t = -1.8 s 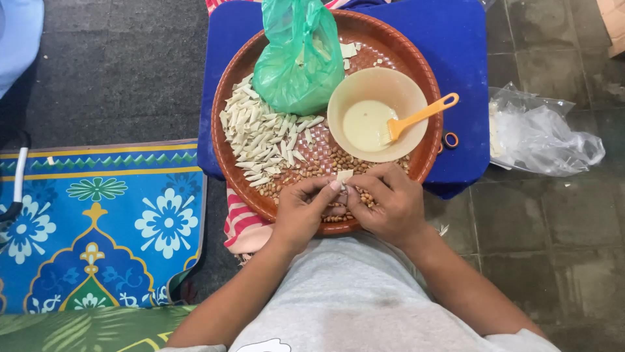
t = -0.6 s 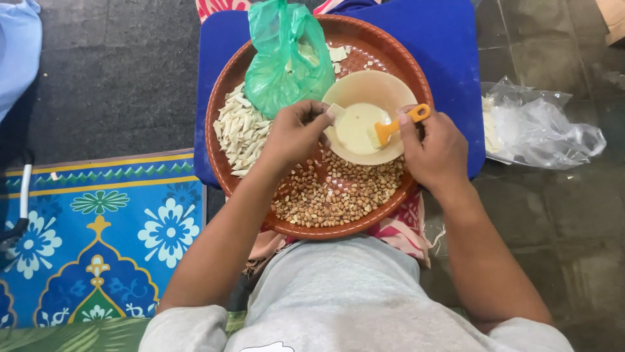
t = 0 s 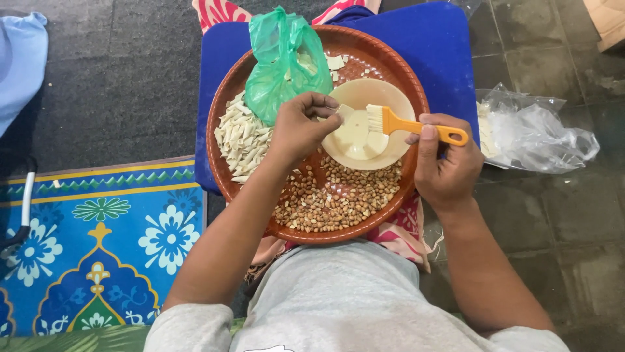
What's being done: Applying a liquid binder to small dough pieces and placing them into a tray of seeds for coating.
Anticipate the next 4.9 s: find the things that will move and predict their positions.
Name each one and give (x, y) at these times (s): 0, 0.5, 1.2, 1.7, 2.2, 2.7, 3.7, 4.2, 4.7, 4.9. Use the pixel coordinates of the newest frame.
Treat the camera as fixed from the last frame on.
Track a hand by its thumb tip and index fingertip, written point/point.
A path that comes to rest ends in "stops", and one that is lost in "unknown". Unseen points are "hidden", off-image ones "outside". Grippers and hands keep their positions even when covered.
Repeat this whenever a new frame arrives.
orange pastry brush: (415, 127) (425, 130) (433, 129) (438, 121) (426, 132) (404, 137) (411, 129) (406, 124) stops
small pale dough square: (345, 112) (360, 112) (371, 109) (375, 120) (359, 127) (355, 135) (354, 133) (354, 131) (359, 139) (359, 139)
left hand: (340, 118)/(337, 105) (352, 120)/(348, 100) (365, 118)/(357, 93) (367, 128)/(357, 103) (350, 132)/(344, 105) (345, 137)/(342, 113) (331, 131)/(334, 109) (352, 141)/(338, 124) (357, 147)/(343, 139) (357, 150)/(343, 141)
right hand: (430, 126)/(420, 119) (445, 135)/(437, 125) (454, 137)/(452, 125) (462, 131)/(460, 120) (447, 132)/(434, 126) (416, 135)/(408, 133) (422, 129)/(414, 127) (420, 107)/(458, 83) (365, 153)/(365, 146) (367, 151)/(366, 145)

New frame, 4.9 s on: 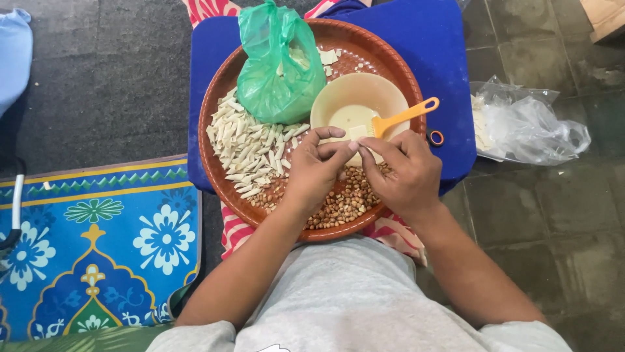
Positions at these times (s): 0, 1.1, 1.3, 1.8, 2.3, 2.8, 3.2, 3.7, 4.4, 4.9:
small pale dough square: (356, 134) (361, 147) (362, 147) (367, 148) (361, 151) (354, 153) (355, 150) (354, 154) (352, 157) (356, 162)
left hand: (355, 146)/(341, 137) (354, 161)/(341, 139) (357, 158)/(338, 137) (359, 159)/(337, 142) (356, 159)/(333, 141) (354, 159)/(328, 140) (355, 157)/(323, 143) (357, 163)/(324, 152) (355, 164)/(326, 154) (354, 165)/(331, 174)
right hand: (365, 147)/(364, 140) (362, 150)/(363, 148) (367, 153)/(371, 149) (365, 157)/(374, 132) (363, 158)/(368, 150) (361, 162)/(367, 155) (364, 158)/(367, 151) (365, 161)/(365, 154) (366, 166)/(361, 155) (377, 164)/(371, 150)

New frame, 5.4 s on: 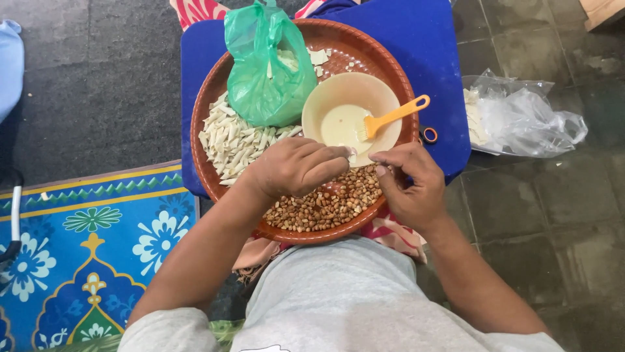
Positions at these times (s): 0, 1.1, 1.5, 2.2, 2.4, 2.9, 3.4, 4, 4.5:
small pale dough square: (351, 154) (316, 138) (322, 141) (283, 105) (226, 118) hidden hidden hidden hidden
left hand: (345, 167)/(346, 161) (313, 144)/(308, 107) (318, 143)/(304, 101) (292, 115)/(254, 54) (230, 127)/(207, 89) (199, 135)/(194, 101) (202, 132)/(189, 93) (248, 101)/(256, 82) (280, 87)/(281, 93)
right hand: (379, 165)/(371, 156) (373, 170)/(369, 155) (372, 171)/(368, 158) (382, 180)/(377, 164) (371, 178)/(367, 165) (351, 188)/(342, 179) (350, 193)/(341, 187) (351, 195)/(344, 189) (352, 200)/(344, 193)

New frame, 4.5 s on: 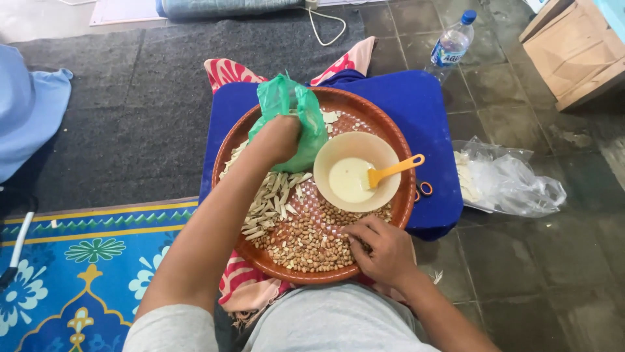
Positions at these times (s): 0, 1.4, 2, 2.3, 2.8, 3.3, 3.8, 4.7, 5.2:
small pale dough square: hidden hidden (281, 143) (278, 182) (298, 245) (311, 230) (323, 241) (324, 233) (331, 238)
left hand: (291, 137)/(291, 141) (305, 136)/(302, 135) (284, 146)/(278, 137) (269, 178)/(269, 178) (296, 246)/(296, 237) (302, 232)/(307, 229) (319, 244)/(321, 237) (318, 241)/(318, 233) (325, 245)/(323, 237)
right hand: (351, 238)/(344, 232) (352, 238)/(345, 231) (346, 239)/(342, 230) (342, 250)/(343, 242) (338, 241)/(339, 237) (333, 235)/(328, 229) (326, 246)/(324, 238) (327, 243)/(326, 237) (330, 244)/(337, 223)

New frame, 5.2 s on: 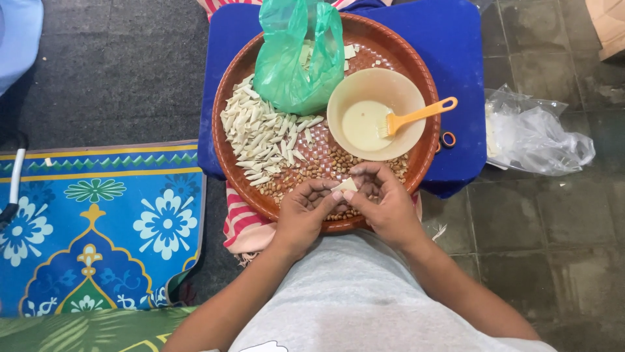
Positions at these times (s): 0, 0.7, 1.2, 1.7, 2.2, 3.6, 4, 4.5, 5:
orange pastry brush: (415, 115) (415, 115) (406, 128) (415, 133) (430, 131) (424, 138) (425, 137) (429, 136) (430, 139)
small pale dough square: (346, 187) (345, 184) (331, 131) (339, 125) (359, 127) (375, 135) (378, 137) (376, 134) (373, 132)
left hand: (339, 194)/(337, 185) (344, 191)/(334, 171) (329, 135)/(311, 123) (337, 129)/(319, 116) (359, 131)/(341, 108) (372, 134)/(350, 101) (373, 140)/(353, 100) (371, 137)/(349, 99) (372, 133)/(352, 101)
right hand: (345, 193)/(353, 171) (374, 173)/(390, 158) (404, 123)/(405, 120) (420, 125)/(411, 127) (441, 125)/(425, 127) (435, 131)/(419, 131) (434, 131)/(416, 131) (442, 129)/(425, 129) (442, 137)/(427, 134)

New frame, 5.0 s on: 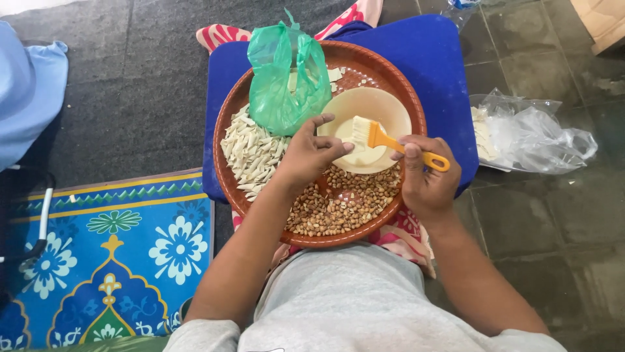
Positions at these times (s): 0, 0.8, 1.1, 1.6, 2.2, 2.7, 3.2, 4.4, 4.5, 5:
orange pastry brush: (400, 148) (398, 148) (400, 144) (397, 133) stops
small pale dough square: (354, 145) (352, 145) (356, 146) (347, 151) (353, 160) stops
left hand: (352, 146)/(333, 118) (348, 147)/(333, 121) (350, 150)/(333, 120) (344, 157)/(328, 141) (353, 160)/(335, 148) (344, 168)/(332, 152) (342, 175)/(333, 154) (349, 172)/(328, 150) (348, 174)/(327, 151) (352, 177)/(328, 150)
right hand: (410, 144)/(398, 143) (411, 149)/(401, 145) (414, 143)/(403, 139) (404, 124)/(445, 97) (353, 170)/(356, 157) (358, 170)/(360, 160) (360, 171)/(359, 161) (356, 168)/(356, 160) (356, 167)/(358, 159) (357, 165)/(360, 157)

